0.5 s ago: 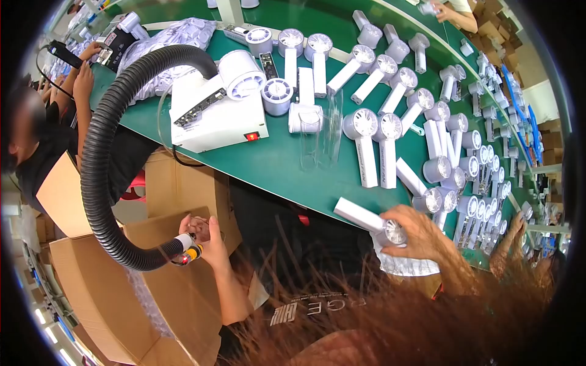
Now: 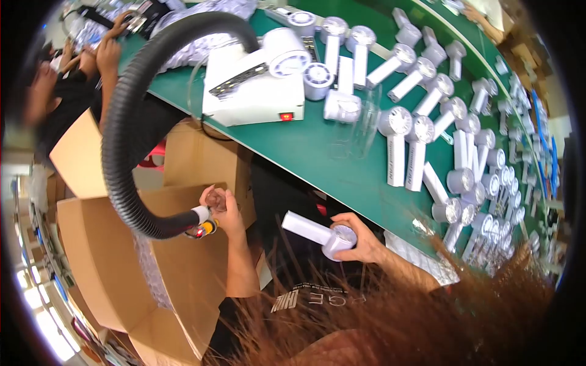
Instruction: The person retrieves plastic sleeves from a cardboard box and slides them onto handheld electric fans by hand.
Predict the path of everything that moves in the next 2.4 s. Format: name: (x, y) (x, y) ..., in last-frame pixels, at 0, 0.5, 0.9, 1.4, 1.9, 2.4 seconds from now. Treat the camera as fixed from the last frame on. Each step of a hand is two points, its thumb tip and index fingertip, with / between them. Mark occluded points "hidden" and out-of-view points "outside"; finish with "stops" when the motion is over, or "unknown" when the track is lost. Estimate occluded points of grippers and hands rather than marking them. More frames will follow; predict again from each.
white handheld electric fan: (320, 234) (233, 221) (237, 212) (324, 248) (310, 254) (327, 239)
clear plastic sleeve: (216, 199) (203, 242) (205, 240) (269, 249) (299, 258) (312, 240)
left hand: (227, 191)/(211, 187) (197, 241)/(186, 217) (194, 238)/(189, 216) (285, 265)/(288, 232) (271, 310)/(310, 207) (240, 254)/(293, 187)
right hand: (334, 258)/(334, 219) (235, 232)/(230, 209) (240, 220)/(237, 201) (344, 268)/(339, 241) (349, 251)/(305, 237) (357, 259)/(347, 210)

